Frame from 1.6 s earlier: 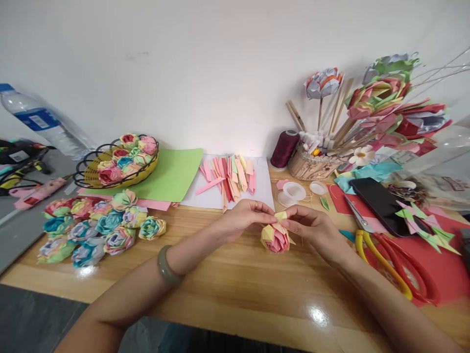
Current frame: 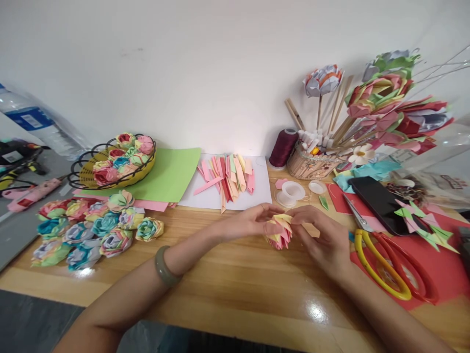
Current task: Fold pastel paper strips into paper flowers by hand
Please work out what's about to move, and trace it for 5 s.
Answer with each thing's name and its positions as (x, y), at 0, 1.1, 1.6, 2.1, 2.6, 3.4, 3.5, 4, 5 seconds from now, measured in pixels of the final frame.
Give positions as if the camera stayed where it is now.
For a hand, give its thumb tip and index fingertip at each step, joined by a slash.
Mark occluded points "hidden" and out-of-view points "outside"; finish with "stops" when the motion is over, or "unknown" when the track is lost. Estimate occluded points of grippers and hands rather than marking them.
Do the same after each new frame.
yellow and pink paper flower: (280, 231) (271, 224) (274, 228) (275, 228) (276, 229) (281, 242) (282, 244) (279, 241) (275, 238)
left hand: (286, 229)/(289, 217) (277, 231)/(282, 193) (276, 229)/(283, 190) (292, 252)/(276, 180) (289, 254)/(287, 190) (287, 227)/(285, 225) (286, 230)/(286, 227) (282, 222)/(276, 223) (277, 223)/(273, 219)
right hand: (292, 224)/(289, 227) (280, 221)/(282, 231) (287, 221)/(288, 218) (295, 217)/(282, 201) (288, 221)/(285, 217) (283, 218)/(281, 220) (280, 218)/(279, 221) (278, 217)/(278, 223) (276, 223)/(277, 224)

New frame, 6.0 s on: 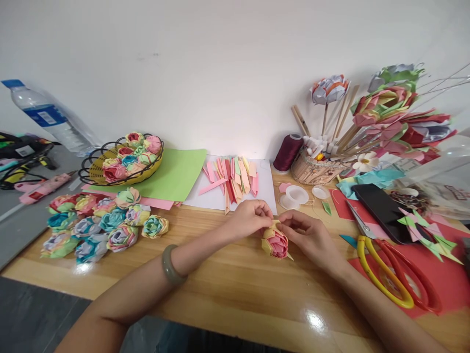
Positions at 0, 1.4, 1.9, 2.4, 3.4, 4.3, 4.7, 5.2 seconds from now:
yellow and pink paper flower: (275, 241) (276, 219) (278, 218) (274, 226) (277, 233) (278, 242) (275, 245) (275, 233)
left hand: (272, 222)/(272, 221) (292, 234)/(283, 201) (278, 219)/(280, 200) (274, 208)/(281, 209) (282, 220)/(288, 216) (282, 224)/(277, 221) (279, 228)/(277, 224) (286, 227)/(291, 221)
right hand: (277, 223)/(277, 227) (285, 219)/(286, 230) (292, 219)/(296, 219) (297, 212)/(290, 202) (288, 219)/(283, 208) (283, 228)/(284, 227) (280, 230)/(284, 230) (290, 225)/(287, 225)

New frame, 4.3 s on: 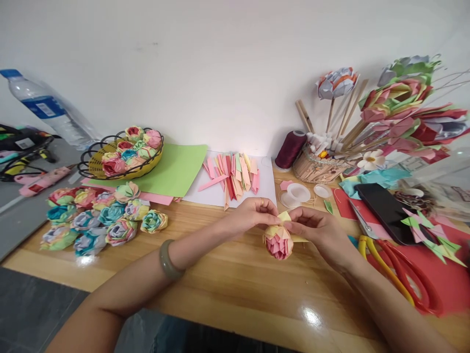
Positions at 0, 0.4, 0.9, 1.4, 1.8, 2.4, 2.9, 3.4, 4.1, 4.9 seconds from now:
yellow and pink paper flower: (278, 240) (274, 243) (275, 231) (276, 211) (277, 213) (277, 213) (286, 220) (288, 233) (282, 235) (279, 241)
left hand: (283, 222)/(278, 219) (279, 226)/(278, 221) (287, 225)/(291, 219) (275, 219)/(280, 203) (284, 223)/(282, 204) (295, 232)/(282, 203) (281, 202)/(288, 209) (291, 215)/(291, 221) (283, 220)/(281, 218) (279, 226)/(276, 221)
right hand: (284, 226)/(285, 225) (280, 227)/(284, 228) (291, 223)/(288, 223) (290, 213)/(290, 229) (287, 215)/(292, 232) (287, 217)/(291, 234) (304, 210)/(298, 199) (289, 213)/(288, 212) (285, 220)/(288, 222) (279, 226)/(285, 228)

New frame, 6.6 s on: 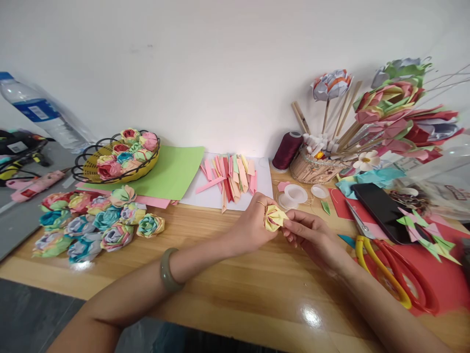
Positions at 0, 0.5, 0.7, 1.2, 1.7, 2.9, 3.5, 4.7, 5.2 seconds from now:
yellow and pink paper flower: (275, 218) (274, 216) (275, 219) (276, 222) (276, 225) (285, 219) (286, 213) (287, 226) (250, 211)
left hand: (282, 228)/(276, 212) (285, 236)/(277, 206) (285, 237)/(278, 208) (280, 233)/(280, 212) (279, 234)/(284, 215) (292, 233)/(292, 210) (293, 228)/(287, 197) (276, 203)/(300, 208) (232, 178)/(260, 189)
right hand: (282, 221)/(285, 229) (293, 216)/(294, 217) (289, 231)/(288, 220) (287, 226)/(285, 223) (288, 226)/(284, 228) (291, 224)/(294, 208) (319, 207)/(310, 199) (290, 246)/(292, 208) (274, 232)/(286, 192)

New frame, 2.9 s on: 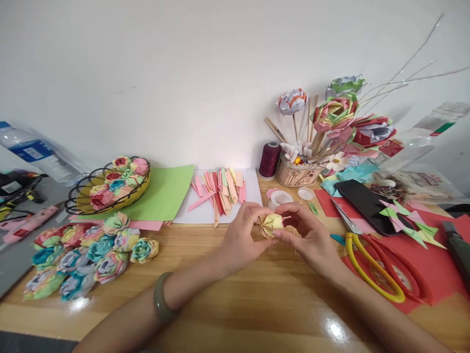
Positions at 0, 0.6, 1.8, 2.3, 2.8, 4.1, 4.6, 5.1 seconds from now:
yellow and pink paper flower: (269, 226) (269, 220) (269, 232) (234, 223) (223, 273) (248, 207) (248, 210) (247, 212)
left hand: (278, 239)/(274, 216) (274, 234)/(268, 204) (255, 212)/(280, 214) (214, 194)/(241, 201) (195, 234)/(237, 248) (250, 210)/(248, 193) (260, 224)/(257, 200) (250, 209)/(254, 202)
right hand: (274, 230)/(276, 214) (297, 211)/(289, 204) (274, 252)/(270, 215) (258, 241)/(263, 201) (225, 285)/(216, 250) (262, 204)/(260, 206) (256, 218)/(259, 222) (259, 218)/(255, 221)

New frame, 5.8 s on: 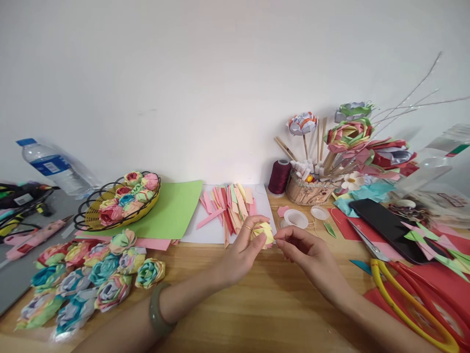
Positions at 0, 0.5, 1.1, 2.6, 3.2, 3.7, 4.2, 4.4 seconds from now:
left hand: (264, 233)/(269, 223) (269, 237)/(267, 223) (263, 233)/(263, 222) (266, 242)/(268, 230) (264, 239)/(267, 227) stops
right hand: (276, 239)/(275, 243) (276, 239)/(276, 240) (276, 239)/(273, 240) (279, 249)/(276, 255) (275, 248)/(270, 251) (275, 245)/(272, 250) (274, 241)/(270, 248) (275, 240)/(272, 249)

